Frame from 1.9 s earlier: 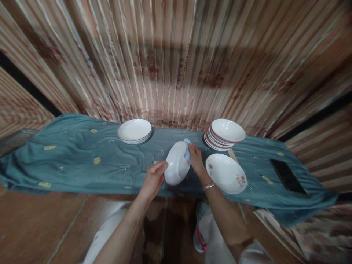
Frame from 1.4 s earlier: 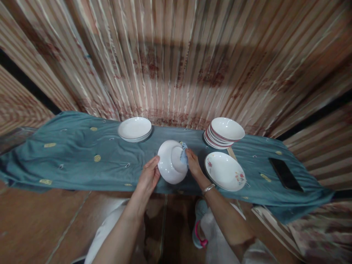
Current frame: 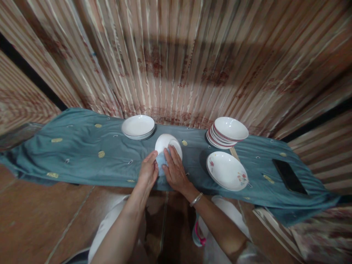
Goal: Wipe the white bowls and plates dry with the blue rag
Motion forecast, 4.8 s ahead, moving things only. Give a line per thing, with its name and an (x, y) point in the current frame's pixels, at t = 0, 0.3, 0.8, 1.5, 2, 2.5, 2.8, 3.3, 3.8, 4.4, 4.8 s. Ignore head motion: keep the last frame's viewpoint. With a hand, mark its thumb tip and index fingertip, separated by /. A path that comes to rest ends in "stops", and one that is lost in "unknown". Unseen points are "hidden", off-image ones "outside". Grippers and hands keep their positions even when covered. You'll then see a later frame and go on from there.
blue rag: (161, 162) (170, 151) (177, 152) (169, 158) (186, 141) (186, 149) (181, 151) (172, 166) (163, 161) (173, 153) (181, 150)
white deep plate with dark rim: (168, 152) (170, 153) (170, 153) (178, 150) (178, 155) (173, 154) (167, 156) (166, 153) (170, 150) (174, 152) (173, 152)
left hand: (161, 151)/(157, 152) (166, 152)/(165, 152) (165, 152)/(165, 151) (175, 161)/(173, 159) (173, 159)/(173, 162) (163, 152)/(165, 154) (155, 150)/(153, 151) (156, 150)/(156, 147) (161, 149)/(159, 151) (169, 151)/(169, 152) (166, 151)/(166, 152)
right hand: (164, 167)/(164, 149) (172, 153)/(174, 138) (179, 158)/(181, 146) (172, 160)/(170, 143) (190, 136)/(183, 135) (187, 142)/(182, 144) (184, 145)/(180, 143) (173, 172)/(178, 157) (164, 170)/(160, 156) (174, 155)/(176, 139) (184, 151)/(186, 141)

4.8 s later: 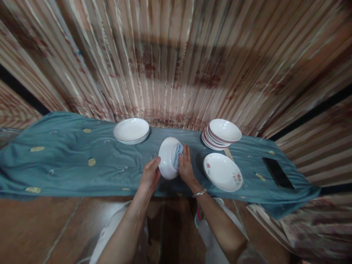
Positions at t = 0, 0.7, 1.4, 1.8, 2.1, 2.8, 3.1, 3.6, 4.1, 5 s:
blue rag: (178, 154) (164, 169) (182, 151) (187, 154) (181, 161) (192, 176) (197, 156) (181, 168) (171, 162) (186, 180)
white deep plate with dark rim: (170, 158) (172, 154) (176, 160) (174, 159) (172, 157) (178, 164) (176, 168) (175, 171) stops
left hand: (163, 158)/(163, 158) (164, 157)/(164, 157) (170, 162)/(174, 164) (169, 161)/(172, 162) (166, 157)/(168, 157) (183, 179)/(191, 177) (180, 186)/(187, 187) (165, 175)/(158, 162) (164, 179)/(161, 168) (164, 179)/(162, 169)
right hand: (181, 155)/(183, 145) (167, 175)/(169, 157) (188, 147)/(186, 138) (191, 148)/(186, 144) (183, 158)/(185, 152) (191, 164)/(185, 161) (200, 160)/(198, 149) (183, 169)/(180, 158) (174, 158)/(172, 156) (188, 176)/(185, 175)

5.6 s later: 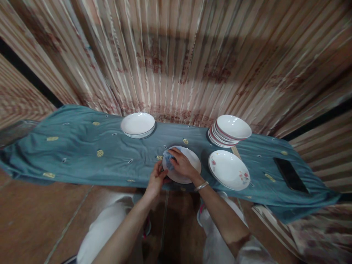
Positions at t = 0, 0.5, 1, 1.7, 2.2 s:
blue rag: (168, 159) (183, 182) (186, 157) (178, 181) (192, 170)
right hand: (171, 159)/(166, 152) (182, 182)/(177, 181) (188, 159)/(183, 157) (180, 183)/(174, 182) (194, 171)/(190, 170)

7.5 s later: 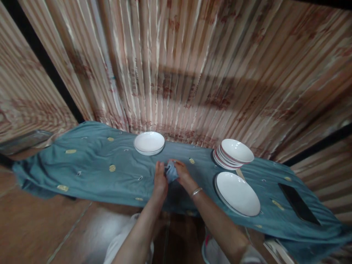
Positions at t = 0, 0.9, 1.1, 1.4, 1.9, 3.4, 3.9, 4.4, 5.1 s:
blue rag: (171, 172) (166, 154) (167, 155) (171, 160) (196, 187) (186, 167) (176, 177) (190, 198) (194, 169)
white deep plate with dark rim: (149, 142) (150, 142) (151, 143) (155, 143) (173, 162) (192, 181) stops
right hand: (170, 160)/(168, 164) (163, 145)/(163, 146) (165, 146)/(164, 148) (170, 148)/(168, 151) (194, 166)/(191, 172) (187, 175)/(183, 164) (179, 184)/(173, 176) (191, 200)/(191, 200) (194, 176)/(190, 170)

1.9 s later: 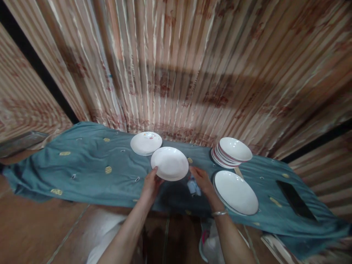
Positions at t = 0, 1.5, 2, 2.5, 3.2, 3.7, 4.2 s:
blue rag: (194, 188) (183, 167) (173, 177) (187, 199) (191, 169) (179, 168) (178, 185)
white deep plate with dark rim: (169, 164) (189, 182) stops
left hand: (158, 166)/(161, 167) (172, 174)/(175, 170) (173, 174)/(174, 171) (173, 173)/(173, 168) stops
right hand: (191, 167)/(188, 173) (184, 175)/(180, 164) (176, 185)/(170, 177) (189, 200)/(188, 201) (191, 176)/(188, 170) (179, 181)/(175, 170) (178, 195)/(174, 193)

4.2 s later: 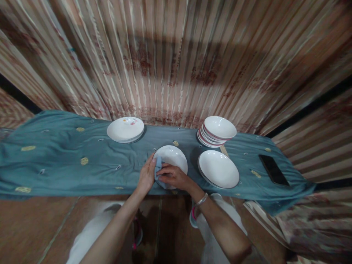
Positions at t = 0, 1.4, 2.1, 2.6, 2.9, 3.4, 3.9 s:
blue rag: (158, 170) (174, 153) (157, 152) (161, 176) (173, 182) (179, 160) (172, 148)
right hand: (158, 179)/(155, 178) (170, 158)/(170, 150) (158, 162)/(154, 153) (163, 179)/(159, 180) (173, 180)/(170, 184) (181, 165)/(180, 168) (168, 158)/(165, 149)

